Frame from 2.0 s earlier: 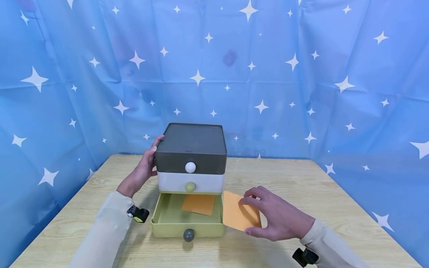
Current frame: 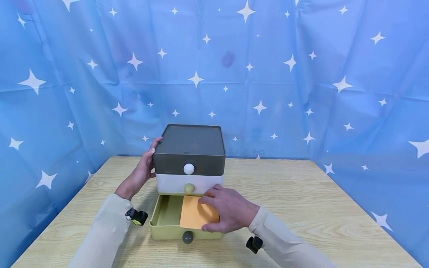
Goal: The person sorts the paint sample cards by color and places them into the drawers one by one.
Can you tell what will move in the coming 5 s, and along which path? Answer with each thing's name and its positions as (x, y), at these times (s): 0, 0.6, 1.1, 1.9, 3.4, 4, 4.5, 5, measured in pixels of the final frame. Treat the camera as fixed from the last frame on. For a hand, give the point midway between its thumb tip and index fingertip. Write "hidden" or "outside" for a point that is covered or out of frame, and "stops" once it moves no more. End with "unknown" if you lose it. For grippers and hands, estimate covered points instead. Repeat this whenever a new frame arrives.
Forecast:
green drawer with gray knob: (187, 221) (187, 221) (187, 221) (187, 221) (186, 221) (187, 207) (186, 200) (186, 201)
right hand: (206, 217) (205, 218) (207, 217) (202, 221) (196, 239) (194, 218) (193, 208) (192, 207)

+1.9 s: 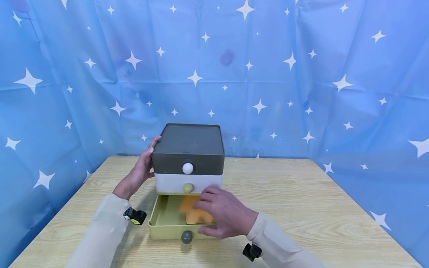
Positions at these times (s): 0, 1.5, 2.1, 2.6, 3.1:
green drawer with gray knob: (186, 221) (185, 221) (186, 206) (185, 200) (185, 200)
right hand: (201, 220) (195, 238) (194, 217) (192, 208) (192, 207)

